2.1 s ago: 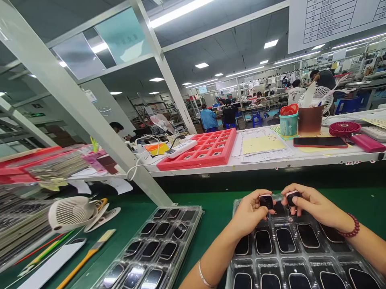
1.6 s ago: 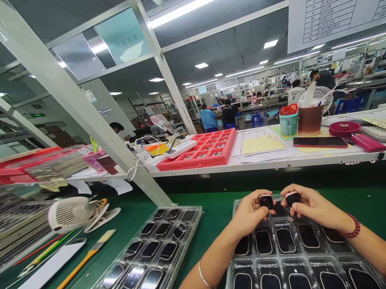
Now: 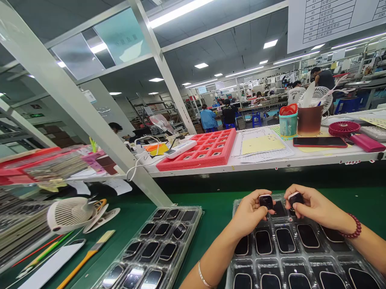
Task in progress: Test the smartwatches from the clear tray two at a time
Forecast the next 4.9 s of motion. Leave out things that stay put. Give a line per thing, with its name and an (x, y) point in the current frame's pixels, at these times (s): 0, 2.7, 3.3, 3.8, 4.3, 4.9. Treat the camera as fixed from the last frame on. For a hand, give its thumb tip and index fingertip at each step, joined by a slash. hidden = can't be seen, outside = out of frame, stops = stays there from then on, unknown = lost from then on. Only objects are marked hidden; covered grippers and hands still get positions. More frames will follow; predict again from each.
square smartwatch with black screen: (266, 202) (266, 199) (266, 204) (262, 213) (257, 226) (265, 208)
square smartwatch with black screen: (296, 201) (335, 259) (295, 202) hidden hidden (294, 205)
left hand: (268, 212)/(271, 195) (274, 207)/(269, 188) (272, 211)/(271, 198) (219, 286)/(236, 231) (255, 252)/(257, 206) (273, 216)/(272, 202)
right hand: (291, 208)/(286, 202) (331, 246)/(295, 225) (296, 206)/(282, 194) unknown

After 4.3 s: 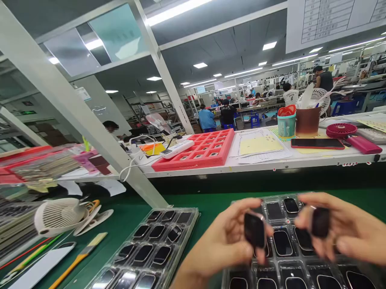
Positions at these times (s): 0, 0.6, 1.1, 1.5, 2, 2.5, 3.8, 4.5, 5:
square smartwatch with black screen: (255, 230) (263, 211) (264, 202) (269, 211) (270, 212) (272, 213) (257, 210) hidden hidden
square smartwatch with black screen: hidden (292, 208) (288, 202) (288, 208) (287, 211) (286, 213) (277, 209) stops
square smartwatch with black screen: (291, 206) (291, 206) (291, 206) (291, 206) (291, 206) (291, 206) (291, 206) (282, 193) (269, 196)
square smartwatch with black screen: hidden hidden hidden hidden hidden hidden hidden (312, 194) (289, 197)
left hand: (252, 258)/(255, 209) (271, 219)/(270, 205) (267, 209)/(267, 190) (270, 216)/(269, 192) (271, 219)/(270, 197) (273, 220)/(271, 199) (260, 206)/(261, 200) (285, 198)/(287, 190) (270, 196)/(272, 183)

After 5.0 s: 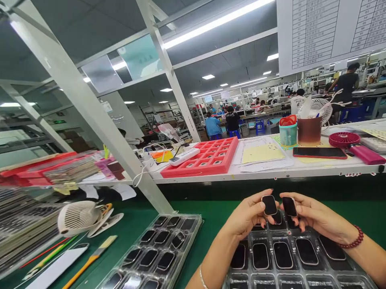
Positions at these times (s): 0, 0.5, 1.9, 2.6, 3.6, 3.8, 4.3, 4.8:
square smartwatch with black screen: (269, 205) (271, 209) (269, 213) (269, 213) (267, 210) stops
square smartwatch with black screen: (289, 206) (288, 209) (293, 212) (294, 214) (291, 212) (292, 216) (296, 211) (295, 211)
left hand: (269, 205)/(272, 192) (274, 216)/(276, 200) (278, 216)/(278, 210) (277, 215)/(278, 211) (273, 219)/(274, 205) (272, 212)/(275, 204) (269, 205)/(274, 201) (274, 212)/(275, 204)
right hand: (294, 208)/(282, 196) (290, 211)/(278, 200) (289, 213)/(284, 211) (289, 212)/(283, 213) (290, 217)/(280, 207) (290, 214)/(280, 210) (293, 203)/(283, 204) (290, 211)/(282, 205)

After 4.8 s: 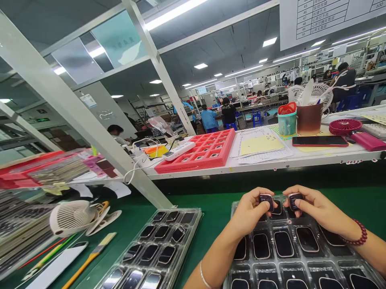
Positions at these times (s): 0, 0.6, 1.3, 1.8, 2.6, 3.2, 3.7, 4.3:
left hand: (275, 204)/(275, 195) (276, 204)/(276, 199) (275, 212)/(276, 195) (272, 210)/(274, 196) (275, 212)/(275, 197) (273, 209)/(275, 198) (269, 209)/(274, 194) (273, 213)/(276, 197)
right hand: (291, 201)/(282, 195) (290, 204)/(282, 203) (291, 207)/(279, 193) (292, 211)/(278, 200) (292, 212)/(278, 200) (293, 214)/(276, 200) (291, 208)/(278, 199) (291, 207)/(278, 198)

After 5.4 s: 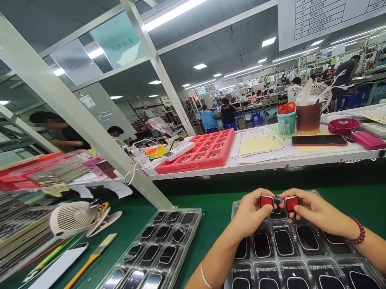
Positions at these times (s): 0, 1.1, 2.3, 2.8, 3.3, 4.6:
square smartwatch with black screen: (292, 204) (300, 202) (296, 204) (296, 204) (295, 205) (289, 200)
left hand: (276, 208)/(275, 198) (266, 194)/(272, 189) (274, 205)/(273, 193) (269, 199)/(272, 187) (267, 209)/(272, 188) (272, 210)/(270, 187)
right hand: (292, 210)/(278, 199) (293, 204)/(291, 208) (293, 210)/(285, 204) (293, 209)/(284, 202) (293, 213)/(283, 204) (292, 215)/(278, 188)

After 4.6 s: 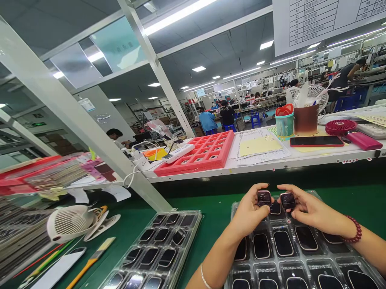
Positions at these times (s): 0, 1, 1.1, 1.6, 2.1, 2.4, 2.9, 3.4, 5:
square smartwatch with black screen: (288, 201) (294, 191) (294, 193) (296, 199) (297, 200) (294, 200) (294, 202) (296, 205) hidden
left hand: (271, 211)/(269, 187) (271, 203)/(266, 183) (274, 207)/(269, 185) (272, 203)/(271, 187) (272, 206)/(273, 193) (272, 210)/(274, 194) (273, 209)/(274, 195) (274, 205)/(275, 199) unknown
right hand: (291, 215)/(277, 189) (294, 201)/(285, 182) (291, 203)/(284, 184) (292, 207)/(285, 196) (292, 206)/(285, 198) (293, 210)/(283, 199) (293, 212)/(284, 203) (291, 207)/(284, 205) unknown

